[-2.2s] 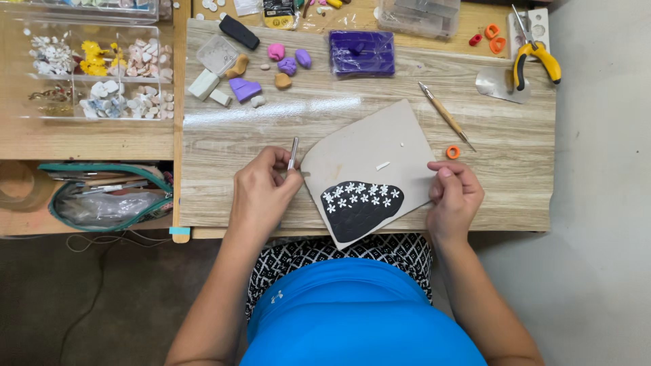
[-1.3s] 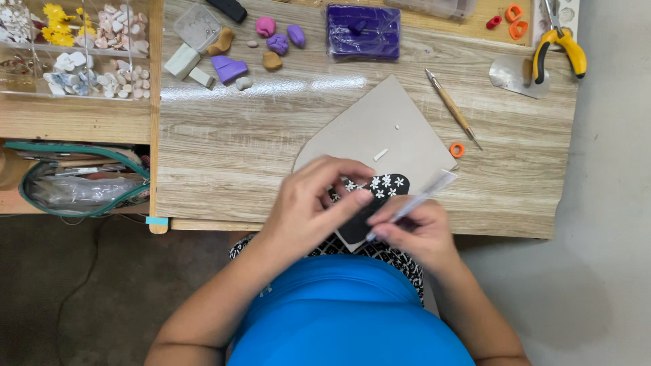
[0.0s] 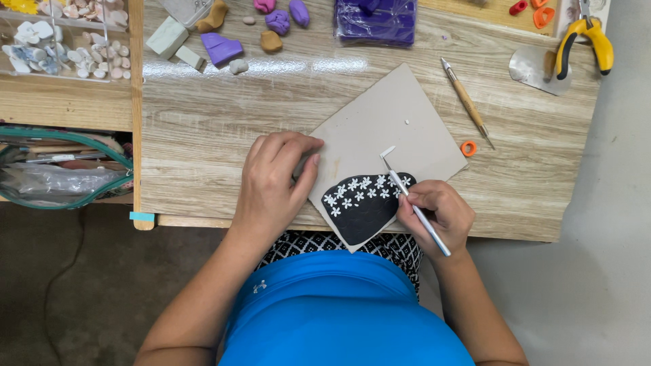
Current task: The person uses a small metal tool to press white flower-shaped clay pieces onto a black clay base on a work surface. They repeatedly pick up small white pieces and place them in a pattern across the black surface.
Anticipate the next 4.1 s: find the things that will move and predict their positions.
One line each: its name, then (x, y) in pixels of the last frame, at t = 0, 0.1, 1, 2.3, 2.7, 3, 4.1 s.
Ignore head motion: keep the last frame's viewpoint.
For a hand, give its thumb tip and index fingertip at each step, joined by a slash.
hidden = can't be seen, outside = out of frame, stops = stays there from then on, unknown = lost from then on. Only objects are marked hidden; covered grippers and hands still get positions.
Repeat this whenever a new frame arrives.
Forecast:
silver craft knife: (417, 210) (418, 211) (414, 211) (456, 221) (431, 250) (430, 244) (382, 260)
right hand: (399, 194)/(409, 201) (399, 194)/(410, 203) (396, 195)/(406, 203) (444, 210)/(443, 193) (405, 229)/(418, 223) (397, 223)/(405, 221) (366, 237)/(370, 243)

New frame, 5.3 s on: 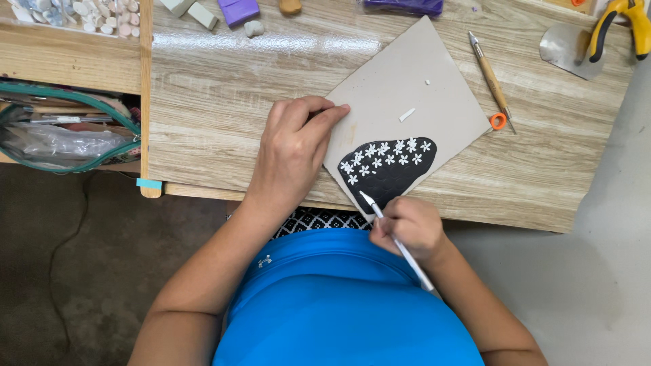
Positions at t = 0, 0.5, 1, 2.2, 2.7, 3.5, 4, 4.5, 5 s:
silver craft knife: (397, 242) (455, 178) (445, 176) (435, 176) (430, 180) (460, 187) (429, 196) (427, 192) (427, 191)
left hand: (329, 120)/(345, 112) (334, 117)/(345, 102) (337, 114)/(347, 99) (339, 119)/(351, 106) (338, 118)/(349, 105) stops
right hand: (378, 218)/(390, 231) (430, 161)/(455, 166) (420, 157)/(438, 169) (416, 158)/(430, 168) (415, 162)/(425, 170) (438, 183)/(456, 169) (412, 199)/(413, 190) (409, 195)/(408, 189) (408, 193)/(408, 189)

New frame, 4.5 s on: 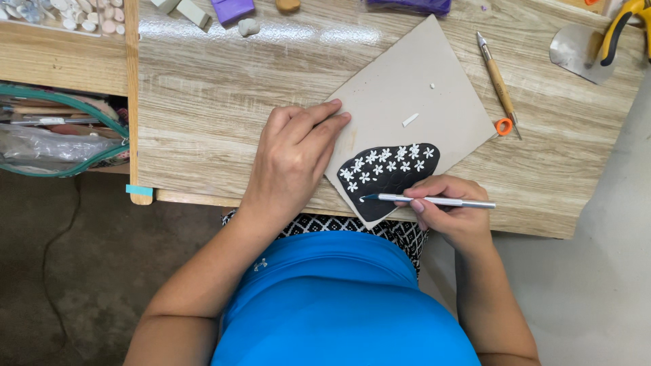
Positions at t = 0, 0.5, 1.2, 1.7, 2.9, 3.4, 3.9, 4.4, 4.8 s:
silver craft knife: (429, 200) (429, 200) (458, 193) (440, 188) (435, 184) (436, 184) (449, 208) (445, 231) (468, 219)
right hand: (411, 203)/(410, 197) (410, 201)/(410, 197) (424, 166)/(448, 172) (415, 164)/(431, 178) (413, 158)/(425, 172) (414, 157)/(425, 173) (422, 196)/(440, 187) (422, 204)/(427, 207) (447, 188)/(451, 195)

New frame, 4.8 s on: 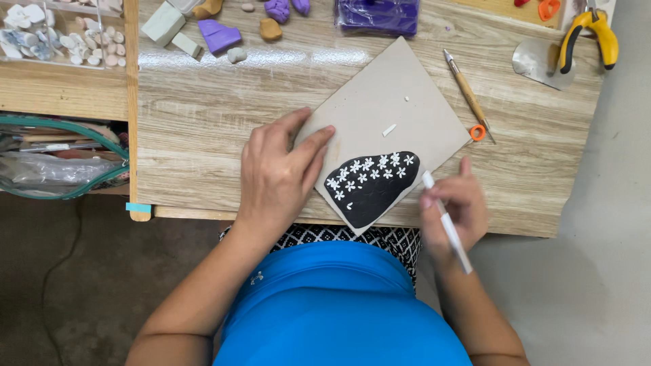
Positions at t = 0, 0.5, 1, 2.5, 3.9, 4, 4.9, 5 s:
silver craft knife: (447, 221) (468, 180) (476, 229) (395, 147) (386, 153) (386, 153) (419, 218) (419, 219)
gray cardboard work sheet: (387, 133) (386, 139) (393, 148) (387, 152) stops
black clay slab with white flowers: (368, 186) (367, 190) (360, 184) (350, 181) stops
small white clay strip: (389, 129) (391, 135) (405, 145) hidden hidden hidden (406, 156) (406, 156)
left hand: (323, 147)/(328, 133) (317, 141)/(317, 114) (338, 108)/(352, 88) (308, 153)/(311, 134) (308, 152)/(311, 135) (308, 153)/(311, 134) (313, 154)/(318, 137) (313, 154)/(318, 137)
right hand: (425, 192)/(429, 199) (440, 155)/(450, 157) (447, 204)/(456, 204) (387, 152)/(379, 152) (378, 159)/(381, 155) (378, 158)/(381, 154) (404, 203)/(423, 214) (405, 199)/(423, 215)

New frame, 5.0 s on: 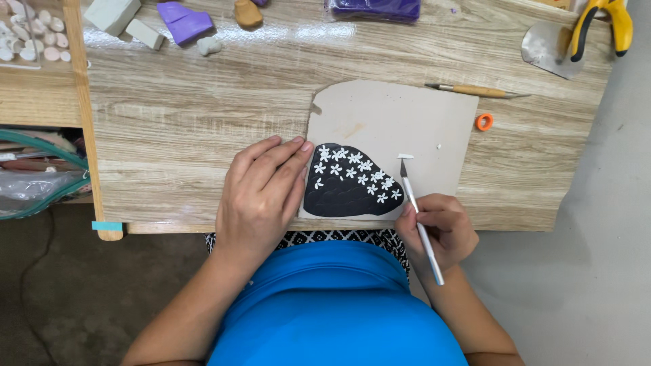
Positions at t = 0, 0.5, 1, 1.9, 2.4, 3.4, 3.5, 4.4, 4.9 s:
silver craft knife: (421, 225) (410, 225) (439, 210) (405, 216) (404, 215) (420, 228) (406, 241) (277, 145) (285, 141)
black clay slab with white flowers: (347, 185) (347, 185) (359, 185) stops
wooden-handled sculpting tool: (477, 91) (477, 91) (485, 65) (488, 60) stops
left hand: (305, 162)/(311, 144) (306, 162)/(311, 144) (315, 170)/(315, 160) (318, 171)/(318, 160) (318, 172)/(318, 161) (319, 180)/(319, 162) (332, 201)/(329, 188) (308, 177)/(297, 148) (311, 174)/(301, 148)
right hand: (405, 203)/(425, 221) (401, 199)/(413, 224) (425, 186)/(442, 204) (400, 190)/(406, 207) (399, 189)/(405, 206) (407, 197)/(423, 218) (399, 210)/(415, 230) (470, 184)/(483, 169) (462, 182)/(473, 170)

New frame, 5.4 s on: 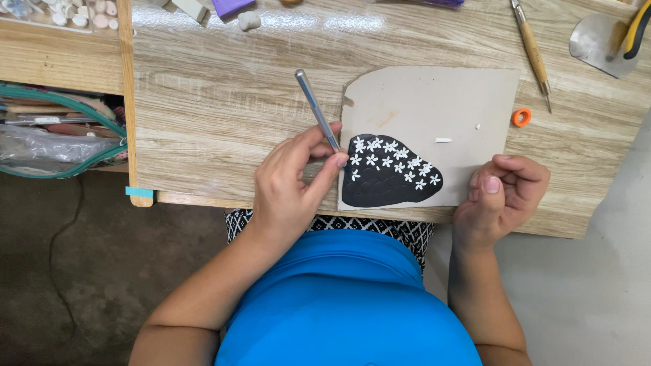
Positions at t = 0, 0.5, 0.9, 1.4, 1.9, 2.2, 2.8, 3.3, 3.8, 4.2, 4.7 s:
silver craft knife: (321, 119) (315, 115) (417, 274) (448, 216) (435, 207) (433, 206) (431, 205) (429, 203) (439, 208) (388, 249) (284, 168)
left hand: (343, 156)/(336, 127) (339, 155)/(333, 131) (391, 236)/(392, 230) (355, 179)/(364, 171) (350, 171)/(363, 164) (351, 170)/(363, 163) (351, 170)/(363, 163) (351, 171)/(363, 164) (351, 172)/(365, 165) (376, 210)/(384, 211) (329, 182)/(310, 164)
right hand: (493, 177)/(505, 166) (489, 181)/(501, 169) (378, 252)/(385, 232) (435, 189)/(451, 209) (432, 180)/(435, 200) (429, 179)/(431, 197) (428, 179)/(430, 198) (428, 177)/(426, 197) (430, 178)/(434, 196) (363, 224)/(375, 232) (458, 206)/(476, 190)

